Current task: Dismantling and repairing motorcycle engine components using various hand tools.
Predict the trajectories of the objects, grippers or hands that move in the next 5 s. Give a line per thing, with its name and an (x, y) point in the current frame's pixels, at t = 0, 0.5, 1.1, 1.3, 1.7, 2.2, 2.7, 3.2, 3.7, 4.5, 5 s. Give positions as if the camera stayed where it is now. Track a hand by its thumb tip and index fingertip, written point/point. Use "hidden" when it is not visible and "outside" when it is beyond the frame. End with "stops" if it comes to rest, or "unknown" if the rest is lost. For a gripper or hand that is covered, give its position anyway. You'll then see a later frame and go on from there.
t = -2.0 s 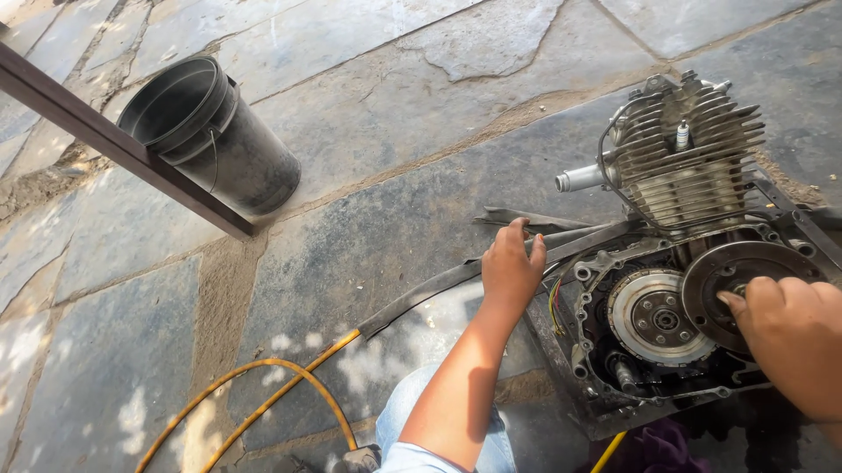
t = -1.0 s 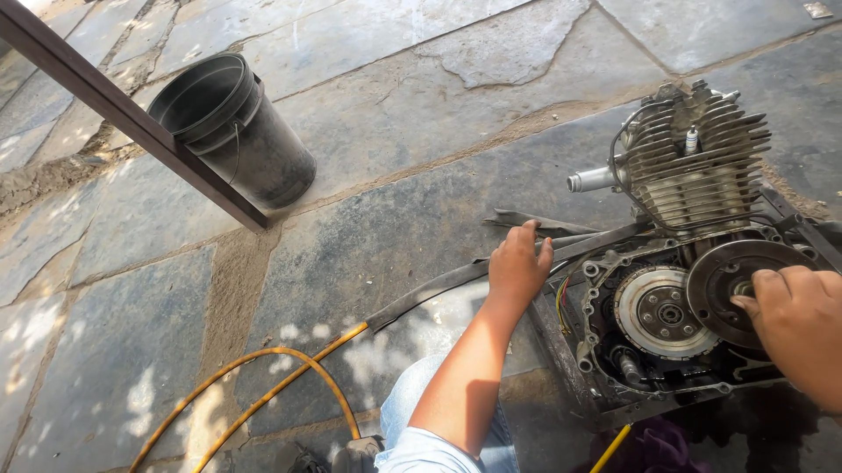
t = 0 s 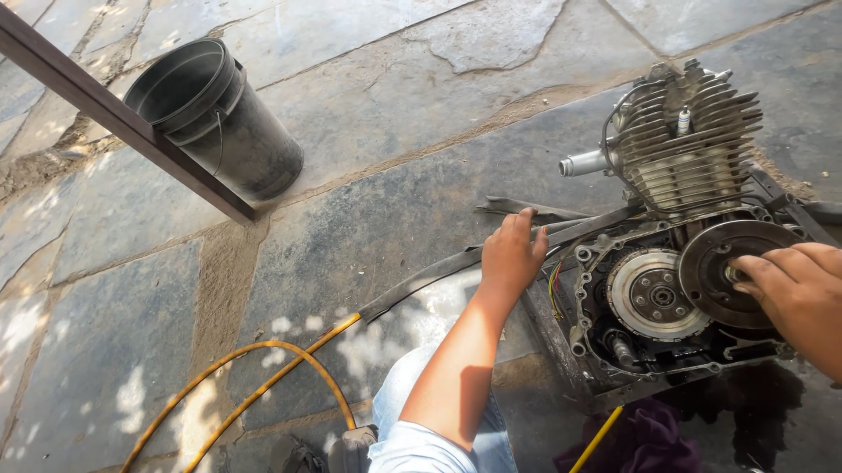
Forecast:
long silver ring spanner: hidden hidden hidden hidden hidden (741, 464) (741, 464) (741, 464) (741, 464) outside outside
dark round clutch rotor: (741, 272) (742, 266) (746, 269) (738, 266) (732, 258) (732, 244) (709, 251) (722, 250) (714, 249) (742, 277) (747, 250)
left hand: (543, 231)/(530, 210) (540, 231)/(527, 209) (541, 229)/(529, 209) (541, 231)/(529, 211) (538, 229)/(525, 211) (656, 251)/(656, 224) (676, 259)/(694, 232) (681, 241)/(698, 204) (646, 250)/(655, 227) (769, 215)/(742, 197) (712, 242)/(683, 191)
right hand: (738, 282)/(739, 255) (749, 252)/(778, 271) (736, 280)/(767, 276) (735, 275)/(760, 268) (718, 259)/(736, 269) (723, 276)/(746, 237) (702, 266)/(714, 257) (711, 266)/(732, 262) outside outside outside

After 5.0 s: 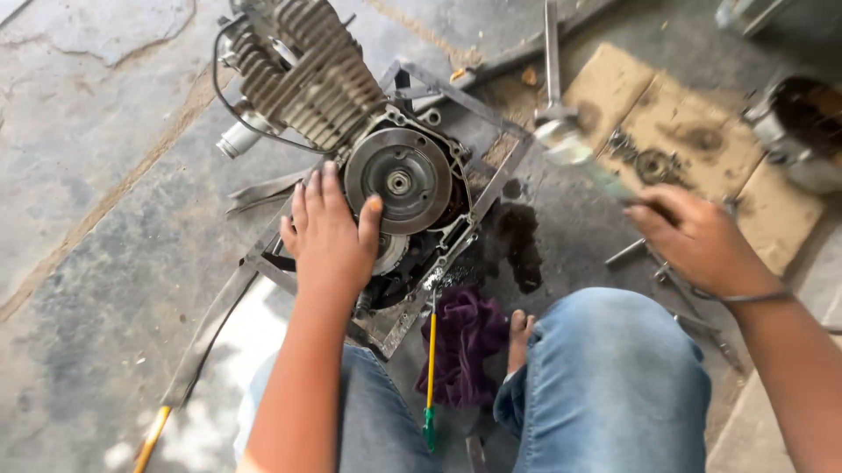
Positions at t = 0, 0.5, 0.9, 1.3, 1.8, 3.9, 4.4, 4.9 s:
long silver ring spanner: (625, 192) (461, 189) (474, 174) (433, 287) (419, 270) (455, 250) (552, 186) (473, 245)
dark round clutch rotor: (397, 181) (386, 200) (400, 196) (398, 192) (418, 193) stops
left hand: (369, 191)/(324, 160) (330, 193)/(323, 184) (343, 192)/(339, 186) (336, 191)/(332, 183) (361, 234)/(341, 230) unknown
right hand: (637, 213)/(635, 207) (465, 179)/(510, 170) (478, 163)/(518, 155) (447, 272)/(467, 281) (467, 216)/(455, 272) (443, 228)/(443, 264) (458, 183)/(493, 194) (457, 224)/(461, 245)

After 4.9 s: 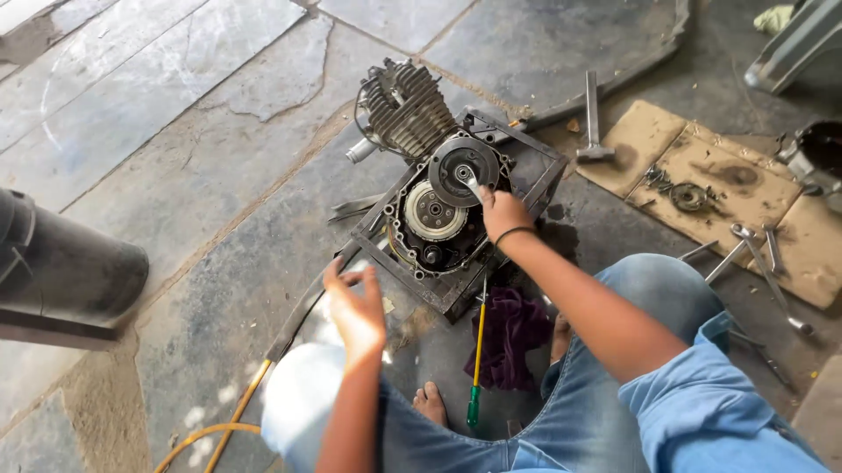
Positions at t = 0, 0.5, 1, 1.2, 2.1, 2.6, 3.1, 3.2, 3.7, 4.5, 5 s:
long silver ring spanner: (495, 210) (460, 248) (443, 250) (441, 269) (467, 246) (492, 250) (504, 176) (517, 161) (452, 222) (500, 170) (501, 162)
dark round clutch rotor: (463, 172) (463, 172) (463, 172) (463, 172) (463, 172) (463, 172) (433, 170) (439, 171) (459, 171) (444, 157) (444, 157)
left hand: (371, 271)/(340, 259) (394, 271)/(367, 257) (435, 308)/(441, 313) (431, 326)/(435, 331) (494, 308)/(490, 308) (438, 208)/(427, 200) (418, 119)/(417, 128) (418, 120)/(418, 130) (424, 139)/(424, 144) (374, 278)/(365, 275) (386, 272)/(378, 270)
right hand: (481, 191)/(486, 212) (452, 235)/(451, 251) (428, 287)/(430, 299) (437, 276)/(434, 285) (472, 231)/(458, 239) (487, 228)/(483, 245) (472, 171)/(493, 181) (478, 160)/(501, 166) (449, 225)/(442, 242) (474, 171)/(506, 178) (478, 163)/(513, 166)

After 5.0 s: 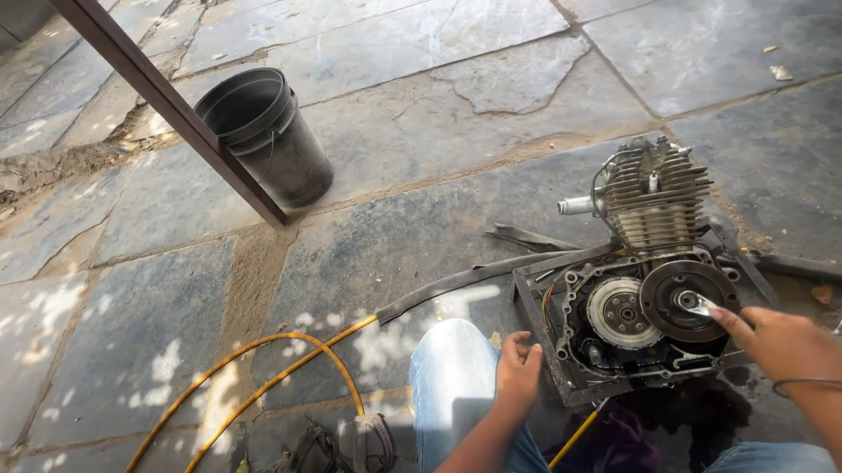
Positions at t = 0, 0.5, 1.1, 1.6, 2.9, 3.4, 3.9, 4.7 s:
long silver ring spanner: (743, 328) (635, 364) (617, 360) (598, 297) (542, 311) (717, 426) (807, 376) (733, 394)
left hand: (538, 347)/(529, 335) (548, 348)/(536, 334) (547, 353)/(537, 342) (543, 350)/(539, 344) (561, 370)/(555, 348) (598, 356)/(595, 337) (682, 304)/(663, 260) (680, 278)/(684, 257)
right hand: (714, 313)/(753, 340) (637, 354)/(627, 362) (604, 357)/(588, 361) (591, 284)/(565, 284) (564, 284)/(542, 300) (724, 402)/(692, 416) (762, 352)/(787, 373) (722, 402)/(734, 424)

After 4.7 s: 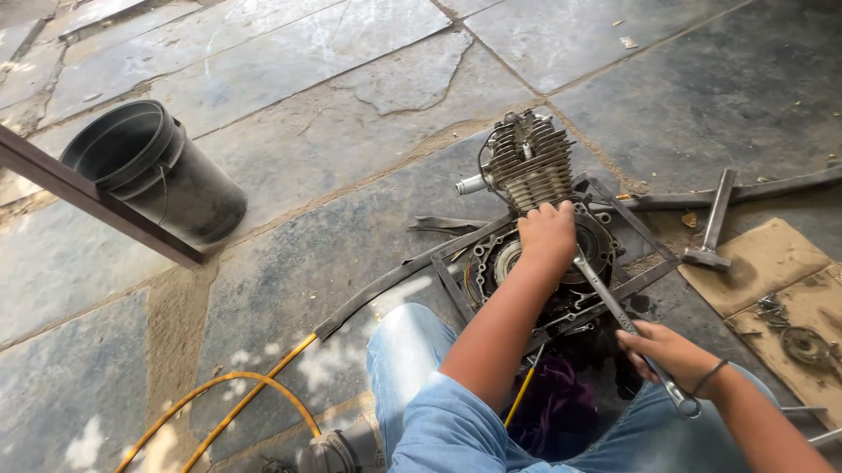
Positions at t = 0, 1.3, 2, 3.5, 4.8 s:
long silver ring spanner: (625, 323) (624, 333) (596, 347) (589, 360) (558, 354)
dark round clutch rotor: (579, 247) (590, 248) (588, 246) (602, 263) (597, 265)
left hand: (564, 233)/(564, 214) (570, 227)/(577, 207) (565, 230)/(575, 209) (550, 262)/(542, 249) (606, 220)/(580, 231)
right hand: (617, 332)/(631, 348) (621, 350)/(641, 378) (594, 362)/(600, 385) (610, 383)/(593, 412) (578, 367)/(558, 390)

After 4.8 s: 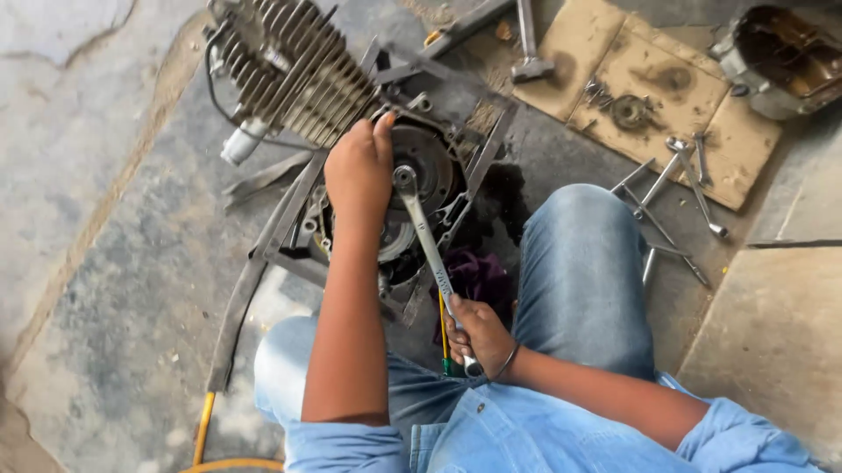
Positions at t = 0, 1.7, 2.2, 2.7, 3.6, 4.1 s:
long silver ring spanner: (438, 269) (581, 233) stops
dark round clutch rotor: (414, 168) hidden hidden (388, 166) (408, 143) (409, 137)
small round metal cover plate: (630, 112) (620, 125) (620, 132) (589, 189) (500, 160) (430, 149)
right hand: (458, 288)/(453, 320) (612, 129)/(640, 127) (617, 130)/(640, 138) (594, 188)/(597, 197) (512, 164)/(527, 150) (441, 183)/(435, 173)

